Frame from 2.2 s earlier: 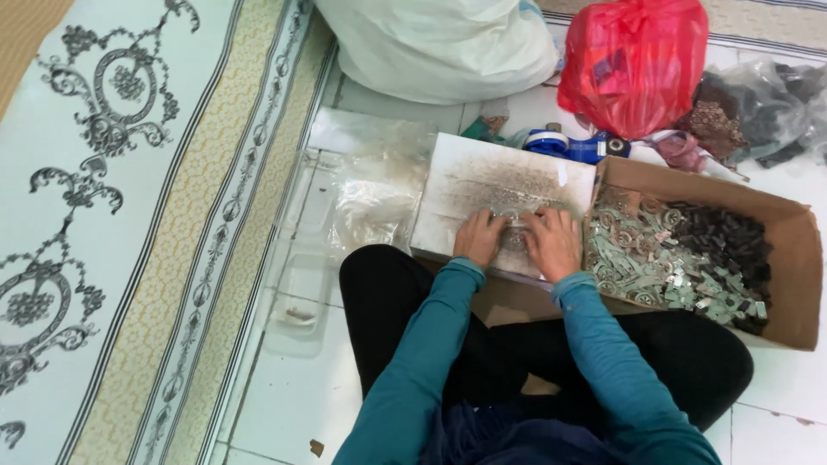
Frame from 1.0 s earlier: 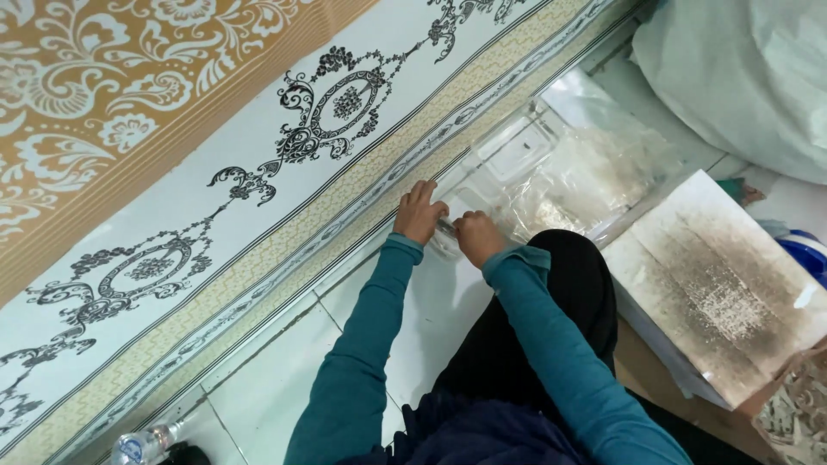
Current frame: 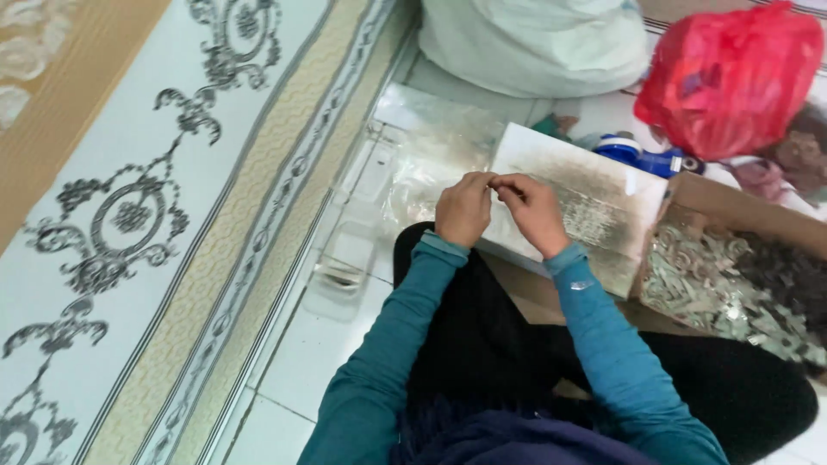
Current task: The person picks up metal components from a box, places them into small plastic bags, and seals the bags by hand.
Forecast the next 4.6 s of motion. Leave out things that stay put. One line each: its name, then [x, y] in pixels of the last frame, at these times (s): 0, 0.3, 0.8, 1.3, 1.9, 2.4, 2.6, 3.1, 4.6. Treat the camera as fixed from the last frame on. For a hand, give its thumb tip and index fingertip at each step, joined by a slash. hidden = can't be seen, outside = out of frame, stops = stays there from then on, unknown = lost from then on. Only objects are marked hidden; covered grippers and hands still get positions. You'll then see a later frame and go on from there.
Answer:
left hand: [486, 187]/[497, 180] [627, 245]/[634, 232] [676, 272]/[686, 260] [668, 259]/[681, 243] [667, 259]/[677, 243] [694, 257]/[695, 252] [701, 253]/[701, 251] [705, 253]/[703, 250] [691, 243]/[706, 228]
right hand: [502, 188]/[493, 179] [642, 240]/[636, 231] [739, 267]/[732, 261] [708, 264]/[718, 246] [749, 235]/[745, 225] [728, 232]/[724, 220] [733, 236]/[734, 232] [723, 244]/[738, 236] [688, 253]/[694, 231]

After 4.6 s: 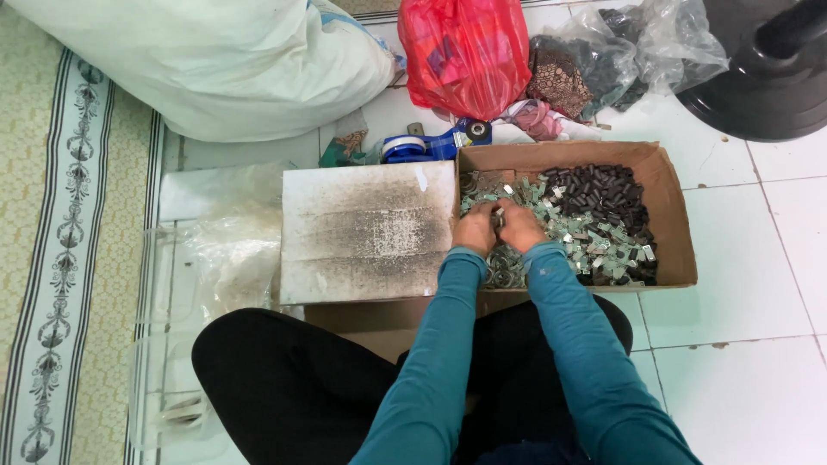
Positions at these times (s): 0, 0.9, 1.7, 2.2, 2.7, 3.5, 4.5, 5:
round metal ring: [498, 216] [397, 237] [400, 229] stops
round metal ring: hidden hidden hidden [509, 226] [463, 227] [423, 222] stops
round metal ring: hidden hidden hidden hidden hidden hidden [505, 214] [431, 234]
left hand: [489, 226]/[495, 205] [386, 242]/[388, 228] [498, 252]/[502, 249] [498, 239]/[499, 214] [462, 227]/[456, 220] [436, 228]/[438, 217] [499, 230]/[497, 205] [430, 242]/[419, 236]
right hand: [496, 231]/[493, 208] [401, 248]/[393, 221] [516, 241]/[509, 226] [518, 229]/[514, 221] [469, 222]/[471, 215] [460, 209]/[456, 203] [509, 215]/[509, 209] [434, 239]/[433, 229]

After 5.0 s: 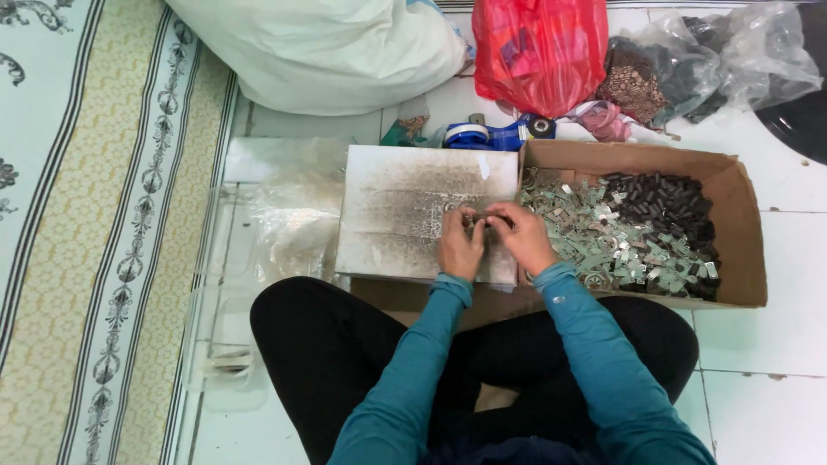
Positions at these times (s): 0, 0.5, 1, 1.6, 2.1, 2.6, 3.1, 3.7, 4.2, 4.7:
round metal ring: [479, 218] [468, 217] [458, 223] [458, 223] [458, 223] [458, 223] [458, 223] [458, 223] [458, 223] hidden
round metal ring: hidden hidden hidden hidden [544, 214] [490, 206] [469, 202] stops
round metal ring: hidden hidden hidden hidden hidden hidden hidden hidden [558, 210] [508, 214]
left hand: [482, 222]/[473, 216] [472, 226]/[467, 210] [544, 238]/[544, 238] [534, 219]/[535, 214] [542, 212]/[542, 202] [485, 205]/[483, 196] [463, 198]/[469, 186] [542, 222]/[542, 214] [543, 222]/[548, 212] [509, 219]/[506, 205]
right hand: [487, 219]/[487, 211] [497, 212]/[494, 200] [554, 233]/[556, 219] [549, 227]/[541, 213] [555, 217]/[556, 212] [499, 203]/[501, 198] [502, 188]/[501, 180] [554, 220]/[548, 204] [567, 212]/[559, 208] [519, 211]/[519, 203]

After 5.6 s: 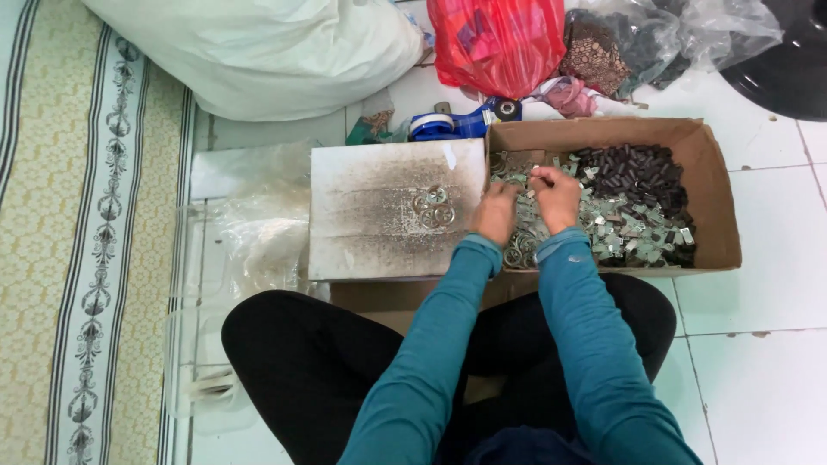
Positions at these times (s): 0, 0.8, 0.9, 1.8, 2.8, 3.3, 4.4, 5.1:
round metal ring: hidden [513, 198] [514, 198] [497, 207] [446, 224] [446, 224] hidden hidden
left hand: [513, 200]/[522, 192] [500, 194]/[505, 178] [502, 194]/[507, 177] [491, 210]/[489, 209] [520, 220]/[524, 203] [515, 217]/[514, 222] [445, 219]/[444, 205] [516, 245]/[516, 243]
right hand: [532, 179]/[530, 172] [521, 199]/[520, 194] [528, 197]/[528, 192] [503, 208]/[502, 203] [536, 208]/[536, 202] [525, 224]/[523, 217] [477, 203]/[471, 193] [528, 237]/[526, 242]

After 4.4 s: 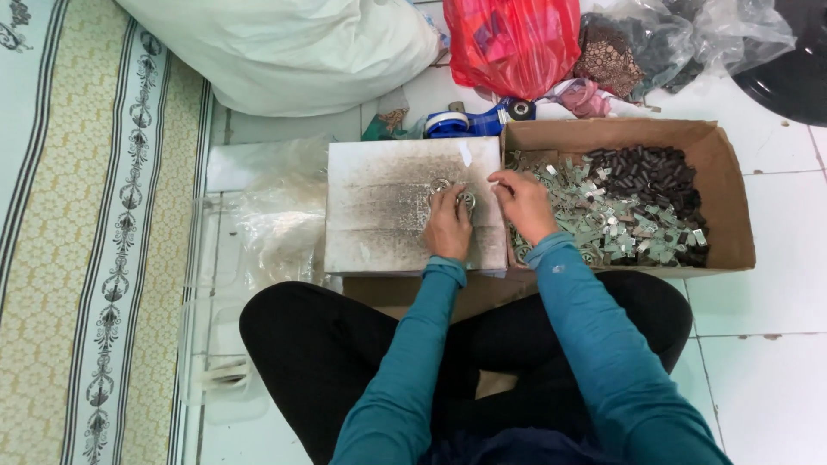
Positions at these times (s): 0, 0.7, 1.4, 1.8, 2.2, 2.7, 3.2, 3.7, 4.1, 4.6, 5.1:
round metal ring: hidden hidden hidden [544, 211] [524, 198] [451, 200] [449, 200] [449, 200] hidden hidden hidden
round metal ring: hidden hidden hidden hidden hidden hidden hidden hidden [532, 184] [462, 205] [459, 201]
left hand: [465, 202]/[464, 188] [530, 234]/[530, 232] [534, 204]/[537, 201] [538, 202]/[539, 196] [524, 198]/[521, 195] [443, 205]/[435, 194] [541, 194]/[550, 185] [524, 202]/[527, 187] [537, 185]/[537, 179] [462, 208]/[455, 195] [542, 195]/[554, 188]
right hand: [496, 187]/[490, 177] [543, 223]/[541, 229] [558, 212]/[560, 201] [557, 209]/[560, 208] [538, 195]/[538, 187] [461, 194]/[456, 184] [565, 185]/[563, 178] [546, 194]/[545, 183] [540, 182]/[543, 175] [481, 200]/[472, 191] [552, 183]/[552, 175]

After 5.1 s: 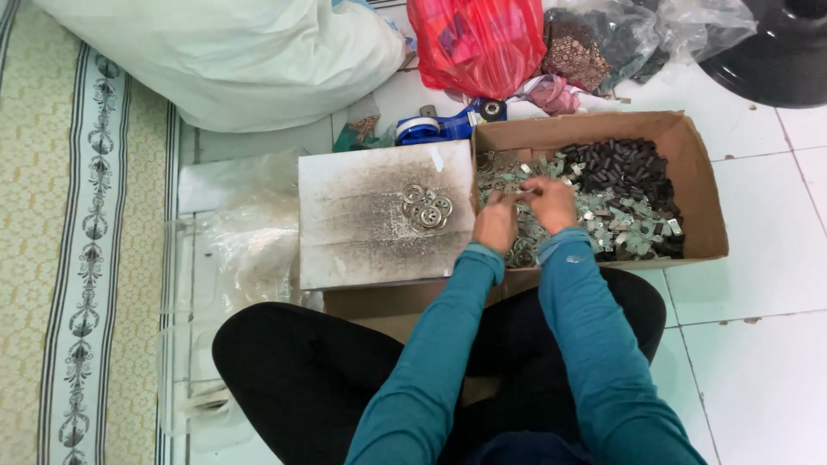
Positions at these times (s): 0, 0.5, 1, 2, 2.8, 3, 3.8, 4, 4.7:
empty clear plastic bag: hidden hidden hidden hidden [242, 251] [242, 255] [230, 254] [319, 265] [365, 278]
round metal ring: hidden hidden [491, 209] [412, 230] [409, 231] [409, 231] [409, 231] hidden hidden
left hand: [512, 207]/[524, 200] [500, 216]/[500, 216] [483, 210]/[485, 199] [382, 239]/[386, 225] [244, 272]/[250, 274] [244, 276]/[242, 271] [193, 272]/[201, 251] [248, 286]/[252, 265] [349, 253]/[340, 240]
right hand: [522, 193]/[522, 185] [513, 211]/[510, 204] [495, 206]/[495, 200] [408, 216]/[405, 207] [277, 248]/[269, 238] [270, 254]/[270, 256] [324, 222]/[317, 219] [387, 207]/[384, 186] [376, 258]/[371, 211]

